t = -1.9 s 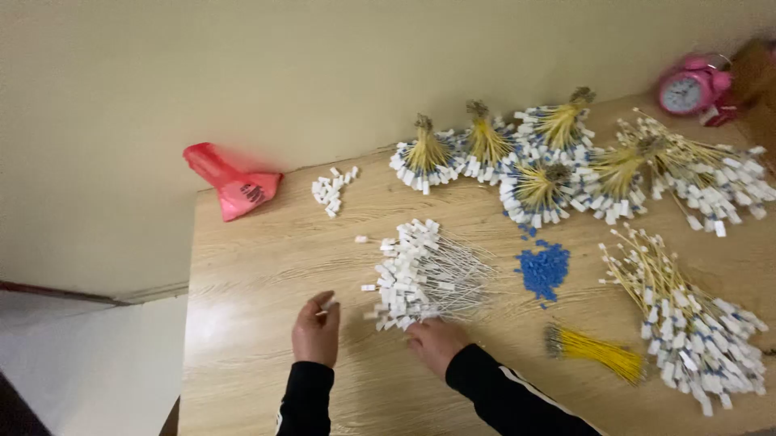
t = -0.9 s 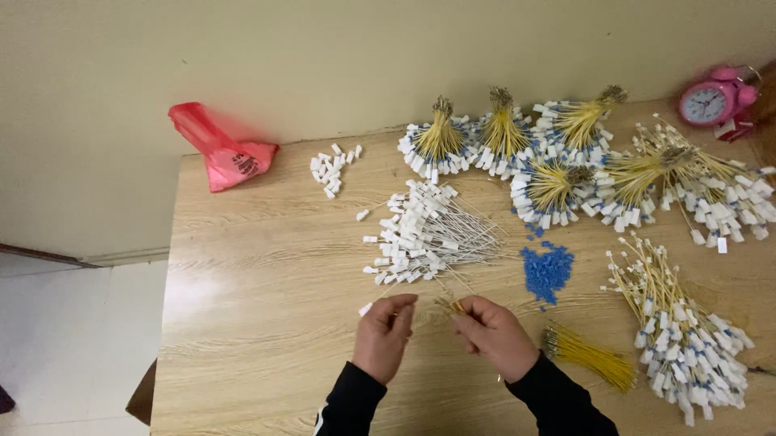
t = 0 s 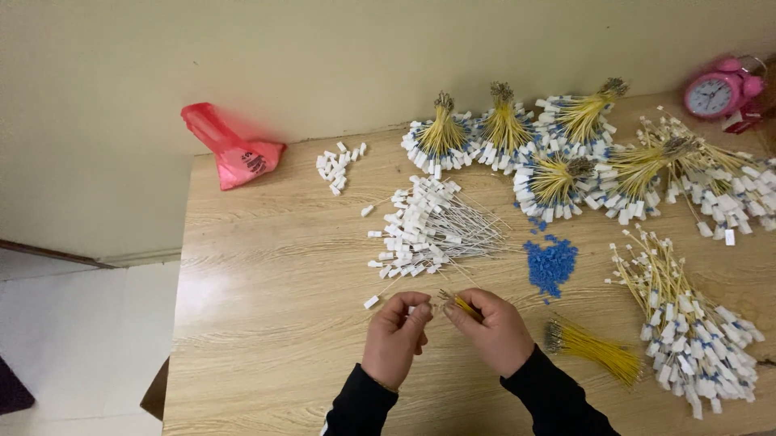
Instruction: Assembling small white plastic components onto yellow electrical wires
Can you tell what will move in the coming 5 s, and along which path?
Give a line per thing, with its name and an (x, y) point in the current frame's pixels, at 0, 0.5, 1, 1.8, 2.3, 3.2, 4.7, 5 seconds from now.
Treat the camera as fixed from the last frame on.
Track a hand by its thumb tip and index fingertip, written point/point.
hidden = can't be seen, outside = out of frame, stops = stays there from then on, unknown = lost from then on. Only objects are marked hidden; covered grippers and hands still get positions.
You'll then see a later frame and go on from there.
small handful of yellow wires: (460, 304) (461, 307) (463, 309) (458, 309) (450, 319) (442, 301) (454, 308) (456, 308)
white connector with wire lead: (427, 308) (425, 310) (425, 309) (424, 314) (429, 319) (398, 332) stops
white connector with wire lead: (371, 302) (371, 302) (371, 302) (371, 302) (371, 302) (374, 297) (419, 311) (421, 315)
left hand: (427, 308)/(428, 303) (415, 302)/(427, 294) (414, 302)/(424, 300) (413, 305)/(421, 304) (422, 312)/(427, 314) (374, 302)/(370, 297) (409, 305)/(418, 305) (412, 307)/(421, 310)

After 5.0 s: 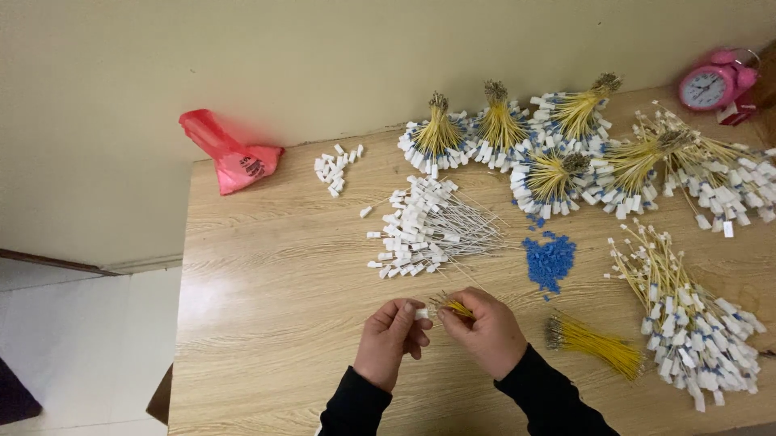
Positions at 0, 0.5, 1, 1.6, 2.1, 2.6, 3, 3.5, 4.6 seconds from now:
small handful of yellow wires: (456, 306) (456, 308) (455, 313) (449, 313) (441, 316) (459, 269) (450, 287) (454, 300) (452, 304)
white connector with wire lead: (421, 314) (431, 313) (424, 318) (421, 317) (420, 318) (398, 319) stops
white connector with wire lead: (375, 264) (375, 264) (375, 264) (375, 264) (375, 264) (375, 264) (373, 267) (401, 303) (416, 308)
left hand: (412, 306)/(421, 309) (424, 310)/(429, 313) (413, 304)/(427, 313) (411, 302)/(423, 312) (411, 304)/(419, 316) (383, 282)/(371, 271) (371, 271)/(368, 264) (412, 309)/(408, 302) (423, 313)/(422, 300)
right hand: (444, 312)/(445, 305) (443, 313)/(444, 316) (443, 319)/(449, 320) (441, 318)/(452, 326) (430, 319)/(444, 327) (462, 278)/(459, 283) (449, 296)/(458, 307) (440, 305)/(444, 310) (440, 310)/(441, 302)

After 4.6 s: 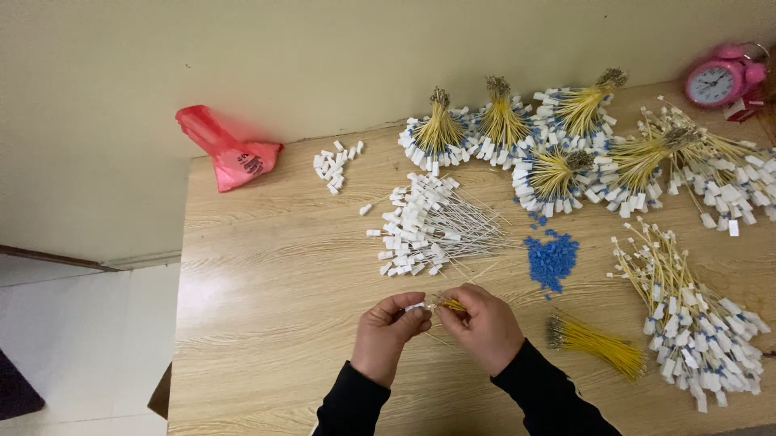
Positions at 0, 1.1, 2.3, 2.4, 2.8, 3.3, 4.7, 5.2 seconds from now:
small handful of yellow wires: (452, 304) (457, 295) (446, 269) (453, 265) (481, 251) (477, 266) (444, 278) (452, 278)
white connector with wire lead: (416, 308) (421, 298) (418, 281) hidden hidden hidden hidden hidden
left hand: (422, 313)/(422, 299) (412, 298)/(417, 288) (414, 282)/(411, 279) (408, 292)/(408, 291) (440, 279)/(433, 271) (432, 275)/(434, 269) (430, 279)/(431, 285) (428, 274)/(429, 282)
right hand: (440, 310)/(441, 302) (450, 299)/(451, 293) (441, 273)/(451, 281) (458, 255)/(458, 251) (478, 254)/(482, 273) (474, 272)/(471, 269) (442, 285)/(442, 293) (438, 284)/(439, 285)

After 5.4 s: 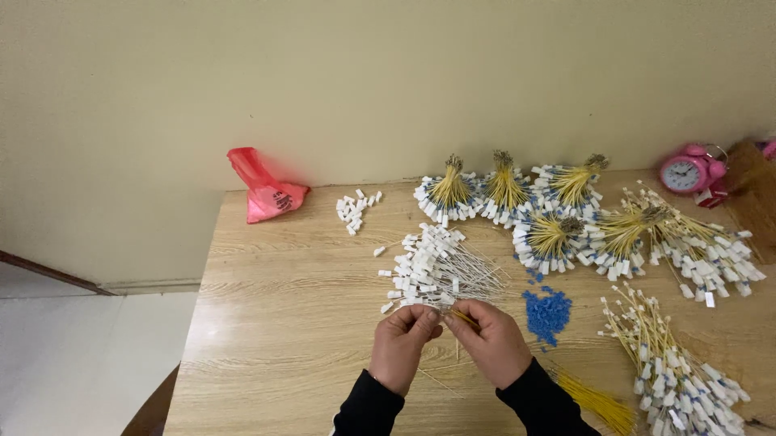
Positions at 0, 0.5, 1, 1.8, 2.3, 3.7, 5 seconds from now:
small handful of yellow wires: (461, 316) (462, 310) (466, 311) (469, 303) (459, 308) (507, 304) (469, 281)
white connector with wire lead: (438, 315) (432, 314) (430, 311) (431, 306) (437, 312) (403, 346) (403, 346)
left hand: (437, 314)/(438, 318) (422, 315)/(427, 305) (417, 311)/(423, 302) (419, 304)/(424, 300) (426, 311)/(428, 306) (415, 285)/(415, 280) (405, 267)/(409, 258)
right hand: (447, 318)/(451, 323) (456, 314)/(457, 309) (455, 315)/(458, 313) (458, 307)/(460, 311) (451, 311)/(460, 318) (507, 311)/(501, 313) (470, 286)/(466, 293)

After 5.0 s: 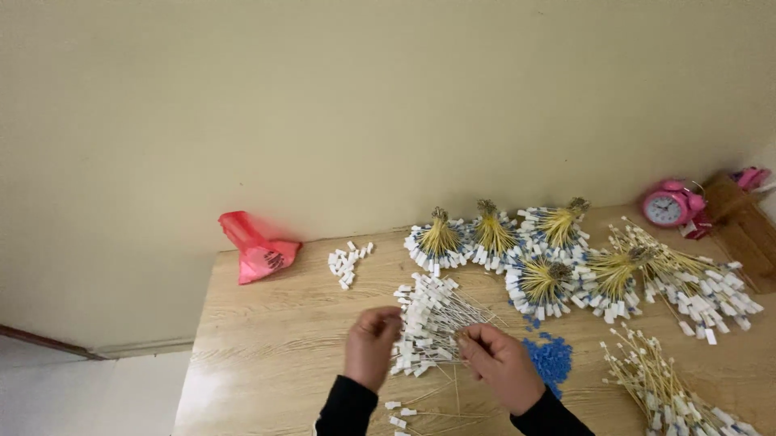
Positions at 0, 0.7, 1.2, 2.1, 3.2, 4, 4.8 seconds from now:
small handful of yellow wires: (463, 335) (461, 347) (466, 340) (470, 354) (470, 361) (467, 365) (470, 357)
left hand: (398, 323)/(402, 314) (431, 351)/(431, 351) (427, 356)/(427, 355) (425, 364)/(430, 351) (423, 365)/(426, 355) (425, 365)/(428, 355) (432, 358)/(432, 352)
right hand: (464, 342)/(461, 349) (456, 350)/(455, 356) (462, 346)/(452, 350) (459, 356)/(465, 367) (452, 367)/(449, 362) (447, 369)/(449, 371) (452, 361)/(458, 372)

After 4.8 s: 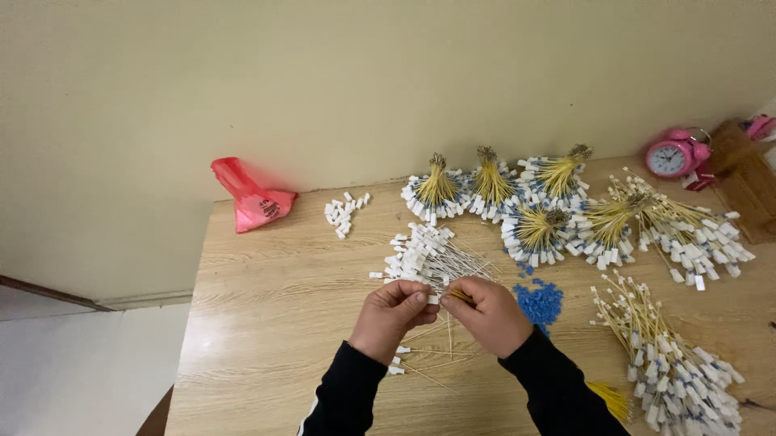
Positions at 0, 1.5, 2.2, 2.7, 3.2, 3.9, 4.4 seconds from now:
white connector with wire lead: (433, 299) (403, 333) hidden hidden hidden hidden hidden
white connector with wire lead: hidden (400, 308) (423, 293) (421, 295) (421, 296) (427, 300) (426, 299)
left hand: (424, 298)/(425, 293) (403, 314)/(395, 306) (423, 304)/(423, 288) (419, 300)/(423, 288) (418, 301)/(424, 288) stops
right hand: (444, 299)/(449, 309) (455, 299)/(466, 311) (447, 301)/(447, 301) (447, 298)/(447, 303) (446, 299)/(448, 305) (445, 302)/(449, 307) (449, 299)/(455, 308)

